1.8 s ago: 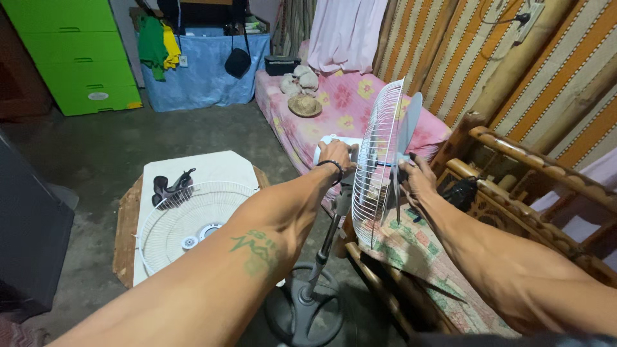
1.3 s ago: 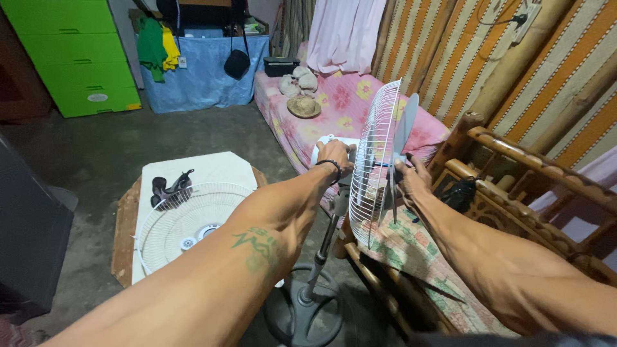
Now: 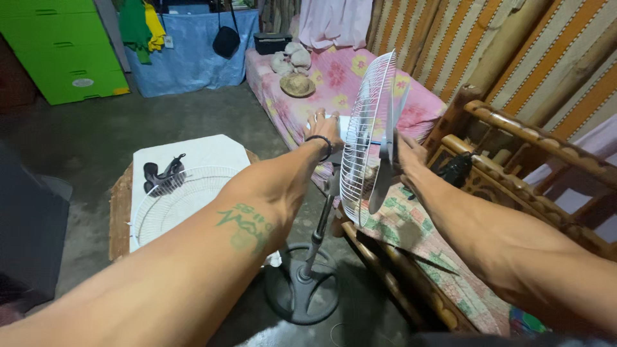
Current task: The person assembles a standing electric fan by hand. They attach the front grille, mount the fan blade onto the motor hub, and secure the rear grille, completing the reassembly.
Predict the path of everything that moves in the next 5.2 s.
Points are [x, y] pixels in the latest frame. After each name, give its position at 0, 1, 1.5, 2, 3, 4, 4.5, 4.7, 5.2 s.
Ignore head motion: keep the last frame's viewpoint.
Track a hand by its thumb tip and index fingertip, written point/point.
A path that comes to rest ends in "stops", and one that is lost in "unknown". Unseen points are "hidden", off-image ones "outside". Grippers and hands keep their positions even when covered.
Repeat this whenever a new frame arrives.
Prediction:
grey fan blade: [389, 150] [390, 146] [402, 145] [402, 140] [414, 144] [403, 144] stops
standing fan with white rear grille: [345, 160] [346, 158] [353, 154] [355, 157] [362, 159] [359, 162] stops
left hand: [347, 146]/[336, 114] [335, 130]/[345, 118] [344, 133]/[347, 119] [353, 156]/[346, 127] [355, 148]/[367, 114] [352, 142]/[354, 117] [352, 149]/[352, 117] [353, 148]/[354, 116] [356, 165]/[351, 121]
right hand: [393, 131]/[393, 134] [394, 131]/[392, 150] [394, 127]/[391, 146] [398, 124]/[394, 143] [394, 119]/[389, 138] [389, 118]/[383, 137] stops

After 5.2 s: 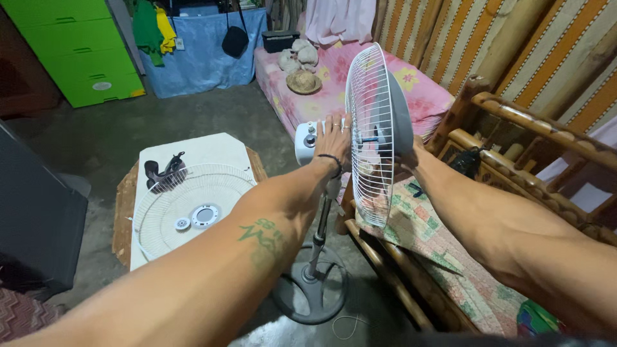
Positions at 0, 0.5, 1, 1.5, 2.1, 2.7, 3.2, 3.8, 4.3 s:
grey fan blade: [396, 139] [383, 141] [380, 143] [385, 134] [395, 133] [399, 131] [404, 125] [400, 125] [398, 126]
standing fan with white rear grille: [353, 159] [342, 160] [336, 166] [343, 158] [348, 158] [348, 157] [351, 154] [347, 156] [346, 156]
left hand: [350, 161]/[344, 115] [339, 146]/[340, 120] [326, 140]/[322, 145] [336, 144]/[340, 125] [336, 143]/[346, 124] [336, 148]/[354, 118] [340, 147]/[357, 117] [339, 159]/[354, 118] [344, 162]/[353, 115]
right hand: [385, 113]/[379, 133] [385, 117]/[379, 137] [384, 123]/[377, 144] [392, 138]/[384, 158] [373, 139]/[371, 157] [371, 138]/[367, 151] [372, 137]/[369, 149] stops

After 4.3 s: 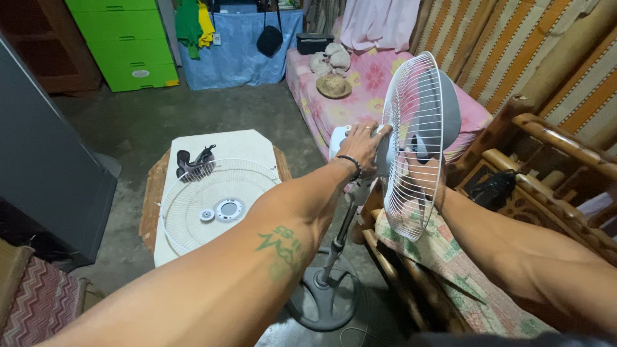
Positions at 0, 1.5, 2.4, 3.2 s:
grey fan blade: [434, 141] [424, 154] [432, 156] [426, 151]
standing fan with white rear grille: [380, 166] [377, 172] [390, 180] [390, 180]
left hand: [374, 172]/[390, 125] [369, 155]/[384, 131] [453, 96]/[462, 83] [459, 131]/[454, 128]
right hand: [406, 149]/[403, 160] [408, 161]/[425, 159] [417, 163]/[422, 168] [423, 156]/[430, 149]

